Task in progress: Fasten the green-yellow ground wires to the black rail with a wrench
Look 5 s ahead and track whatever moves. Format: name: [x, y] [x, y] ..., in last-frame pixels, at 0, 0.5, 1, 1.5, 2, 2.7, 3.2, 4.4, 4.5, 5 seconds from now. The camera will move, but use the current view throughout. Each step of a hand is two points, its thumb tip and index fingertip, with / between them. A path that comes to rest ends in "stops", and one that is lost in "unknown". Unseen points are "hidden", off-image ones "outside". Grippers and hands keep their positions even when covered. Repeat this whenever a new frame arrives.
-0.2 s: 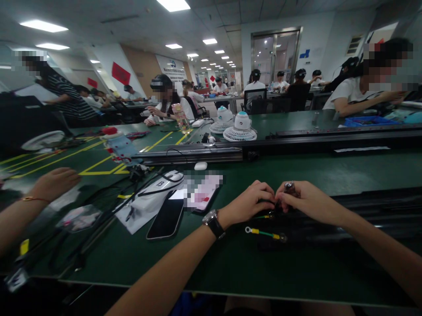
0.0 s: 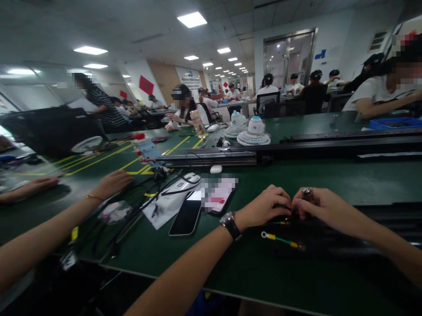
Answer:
right hand: [294, 201]/[296, 213] [293, 204]/[296, 215] [293, 206]/[295, 215] [295, 198]/[292, 204] [295, 201]/[292, 206] [293, 200]/[294, 204] [293, 201]/[295, 206] [293, 203]/[293, 208] [294, 202]/[294, 208] [295, 199]/[290, 204]

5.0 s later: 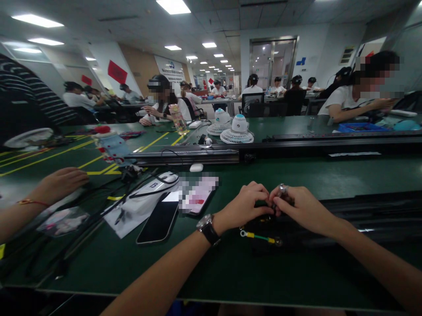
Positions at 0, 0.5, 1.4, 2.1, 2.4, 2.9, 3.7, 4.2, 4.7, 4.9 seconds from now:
small silver wrench: [280, 192] [278, 192] [275, 195] [275, 196] [272, 194] [264, 196] [257, 200] [255, 202] [251, 206] [252, 206]
left hand: [274, 214]/[274, 210] [274, 213]/[271, 209] [274, 211]/[270, 208] [275, 211]/[273, 204] [274, 209]/[271, 203] [271, 202]/[273, 201] [260, 206]/[267, 201] [258, 209]/[261, 205] [259, 216]/[257, 209] [262, 216]/[258, 213]
right hand: [274, 200]/[269, 205] [273, 198]/[269, 201] [275, 192]/[270, 187] [276, 189]/[270, 186] [271, 186]/[266, 188] [261, 185]/[261, 187] [250, 192]/[250, 196] [248, 196]/[245, 201] [247, 212]/[238, 201] [247, 213]/[243, 204]

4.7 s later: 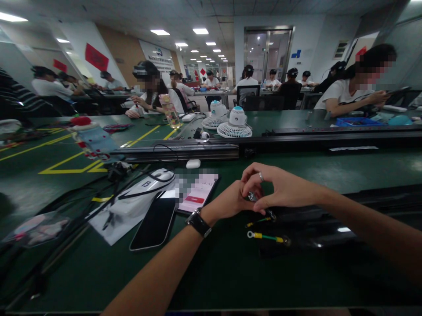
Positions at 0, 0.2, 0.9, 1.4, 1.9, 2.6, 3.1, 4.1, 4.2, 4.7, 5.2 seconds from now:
small silver wrench: [260, 205] [260, 204] [282, 199] [286, 193] [283, 185] [285, 190] [286, 190] [293, 196] [294, 197] [297, 196] [299, 200]
left hand: [266, 215]/[263, 207] [269, 215]/[265, 212] [278, 209]/[281, 210] [280, 206]/[279, 206] [280, 203]/[281, 203] [281, 205]/[283, 205] [282, 207]/[282, 207] [284, 209]/[283, 210] [284, 209]/[284, 211] [286, 209]/[286, 210] [288, 213]/[286, 214]
right hand: [255, 212]/[245, 200] [255, 213]/[250, 202] [282, 203]/[272, 203] [285, 194]/[280, 200] [281, 186]/[277, 191] [284, 190]/[279, 196] [283, 192]/[281, 199] [292, 199]/[286, 204] [292, 199]/[286, 203] [294, 201]/[289, 205] [296, 207]/[291, 211]

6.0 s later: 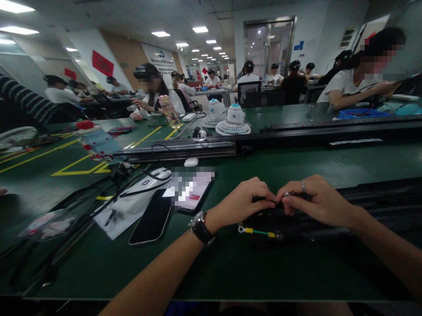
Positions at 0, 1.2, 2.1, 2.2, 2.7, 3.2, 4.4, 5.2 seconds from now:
small silver wrench: [285, 197] [289, 204] [293, 203] [294, 203] [294, 196] [293, 192] [289, 193] [287, 193]
right hand: [282, 202]/[278, 208] [285, 210]/[277, 209] [287, 210]/[282, 212] [285, 210]/[283, 212] [287, 203]/[287, 208] [284, 197]/[284, 203] [281, 195]/[280, 201] [284, 194]/[274, 193]

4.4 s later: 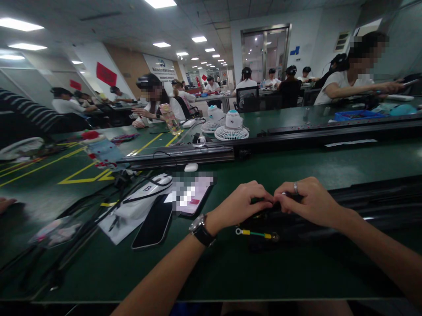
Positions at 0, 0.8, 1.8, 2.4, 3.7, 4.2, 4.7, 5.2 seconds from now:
small silver wrench: [283, 196] [281, 196] [271, 203] [272, 198] [266, 197] [259, 202] [253, 207] [249, 205]
left hand: [273, 207]/[273, 208] [274, 207]/[275, 207] [273, 203]/[275, 201] [273, 203]/[273, 202] [267, 193]/[263, 197] [253, 197]/[263, 196] [249, 197]/[261, 193] [235, 180]/[240, 170]
right hand: [276, 198]/[275, 204] [279, 196]/[269, 195] [279, 190]/[264, 179] [277, 185]/[263, 172] [268, 183]/[263, 180] [257, 184]/[248, 184] [250, 192]/[241, 195] [242, 194]/[242, 199]

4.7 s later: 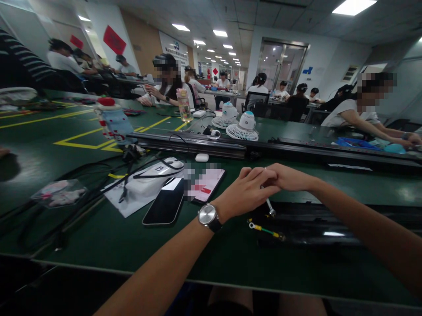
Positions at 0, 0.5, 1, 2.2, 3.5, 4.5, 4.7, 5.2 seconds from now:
small silver wrench: [268, 203] [265, 200] [267, 202] [295, 193] [294, 193] [292, 192] [291, 192] [287, 195]
left hand: [266, 193]/[278, 191] [257, 174]/[263, 167] [255, 173]/[262, 165] [269, 191]/[270, 188] [275, 199]/[276, 198] [280, 204]/[281, 205] stops
right hand: [267, 188]/[258, 190] [259, 190]/[259, 194] [254, 193]/[256, 194] [305, 179]/[294, 171] [292, 194]/[280, 185] [292, 192]/[279, 183] [292, 192]/[280, 184] [291, 193]/[281, 189]

